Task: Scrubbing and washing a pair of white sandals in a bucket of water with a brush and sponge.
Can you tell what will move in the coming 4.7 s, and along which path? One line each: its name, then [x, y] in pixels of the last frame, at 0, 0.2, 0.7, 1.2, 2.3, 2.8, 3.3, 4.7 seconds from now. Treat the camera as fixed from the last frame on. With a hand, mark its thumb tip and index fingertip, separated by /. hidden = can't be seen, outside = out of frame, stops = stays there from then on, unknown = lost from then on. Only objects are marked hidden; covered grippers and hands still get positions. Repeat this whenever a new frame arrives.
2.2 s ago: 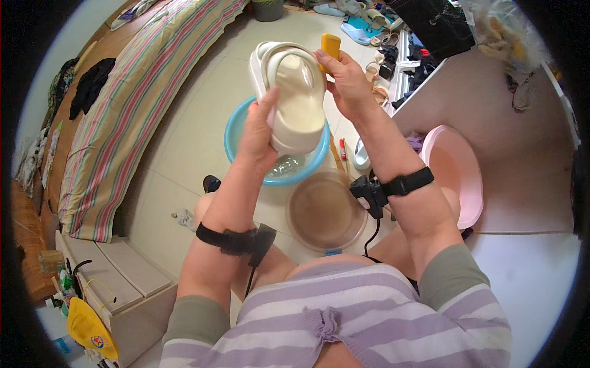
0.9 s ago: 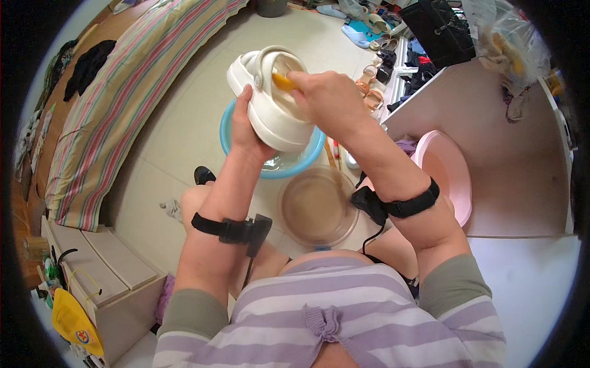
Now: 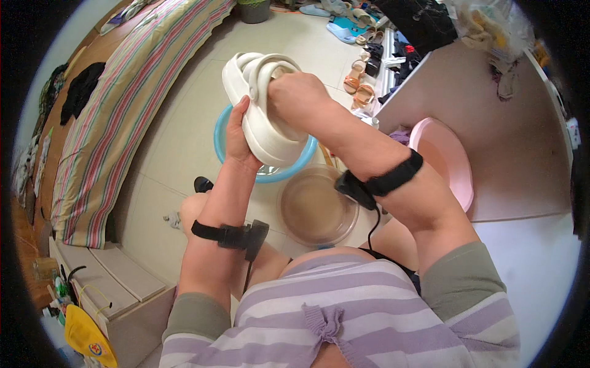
white sandal: [263, 106] [246, 100] [247, 100] [273, 105] [246, 104] [246, 103] [255, 105] [249, 104]
yellow scrub brush: [261, 128] [261, 136] [257, 108] hidden [262, 117] [260, 122] hidden hidden
left hand: [239, 95]/[264, 87] [219, 94]/[246, 82] [232, 94]/[258, 85] [253, 98]/[275, 92] [231, 96]/[254, 89] [223, 96]/[249, 86] [227, 100]/[253, 89] [228, 99]/[252, 87]
right hand: [279, 102]/[274, 97] [284, 136]/[282, 136] [276, 114]/[275, 112] [278, 107]/[276, 101] [268, 116]/[267, 114] [268, 126]/[263, 118] [269, 114]/[264, 109] [268, 122]/[267, 120]

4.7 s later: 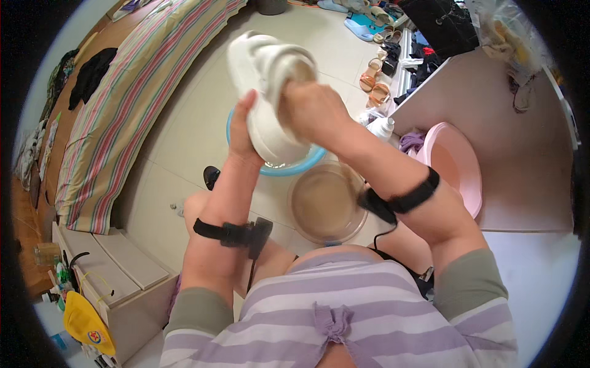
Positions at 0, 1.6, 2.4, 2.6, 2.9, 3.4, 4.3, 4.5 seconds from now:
white sandal: [271, 97] [259, 82] [275, 85] [258, 74] [250, 76] [259, 81] [264, 76] [273, 77]
yellow scrub brush: hidden [275, 126] [273, 111] [273, 107] [271, 123] [267, 112] [290, 102] [306, 64]
left hand: [250, 90]/[275, 79] [242, 77]/[267, 71] [254, 79]/[279, 69] [233, 75]/[259, 64] [226, 75]/[253, 63] [230, 74]/[259, 62] [250, 73]/[270, 65] [256, 72]/[274, 65]
right hand: [289, 117]/[288, 115] [289, 125]/[280, 112] [297, 100]/[296, 99] [288, 120]/[282, 117] [293, 120]/[281, 117] [291, 118]/[286, 114] [305, 109]/[298, 100] [318, 79]/[311, 73]

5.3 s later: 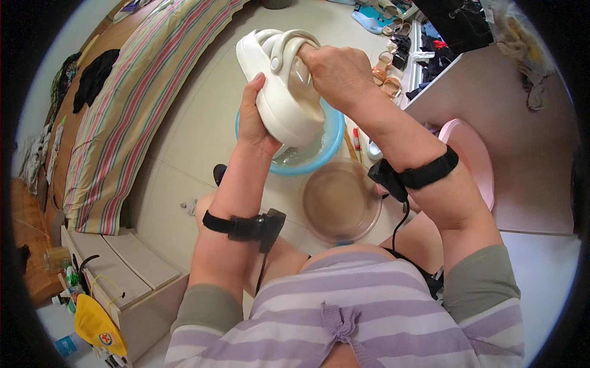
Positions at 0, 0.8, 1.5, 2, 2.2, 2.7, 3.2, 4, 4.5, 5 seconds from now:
white sandal: [280, 86] [292, 83] [266, 81] [265, 76] [281, 74] [271, 77] [270, 82] [280, 78] [269, 79] [264, 81]
yellow scrub brush: hidden hidden [281, 133] [279, 97] [284, 101] [295, 109] [290, 92] [290, 96] [291, 100] [289, 122]
left hand: [257, 73]/[279, 64] [268, 78]/[286, 69] [230, 76]/[263, 62] [242, 75]/[269, 62] [256, 74]/[278, 65] [245, 75]/[267, 65] [251, 77]/[271, 68] [261, 74]/[279, 67] [236, 76]/[260, 62] [225, 80]/[255, 66]
right hand: [313, 67]/[308, 62] [299, 93]/[298, 84] [304, 136]/[292, 128] [292, 106]/[292, 101] [304, 91]/[303, 85] [300, 115]/[298, 110] [301, 98]/[295, 89] [309, 90]/[310, 87] [304, 110]/[305, 106] [291, 123]/[290, 117]

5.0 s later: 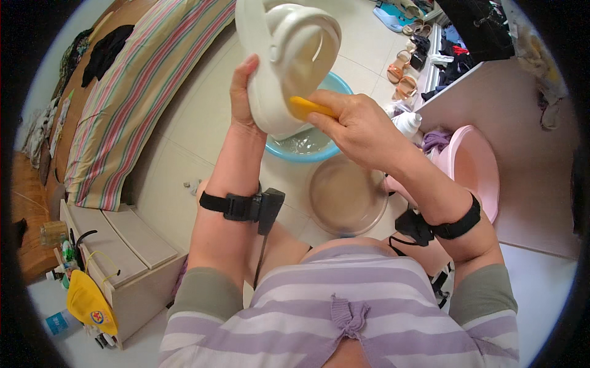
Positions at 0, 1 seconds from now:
yellow scrub brush: [310, 107] [296, 55]
right hand: [311, 108]/[310, 102] [307, 83]/[300, 78]

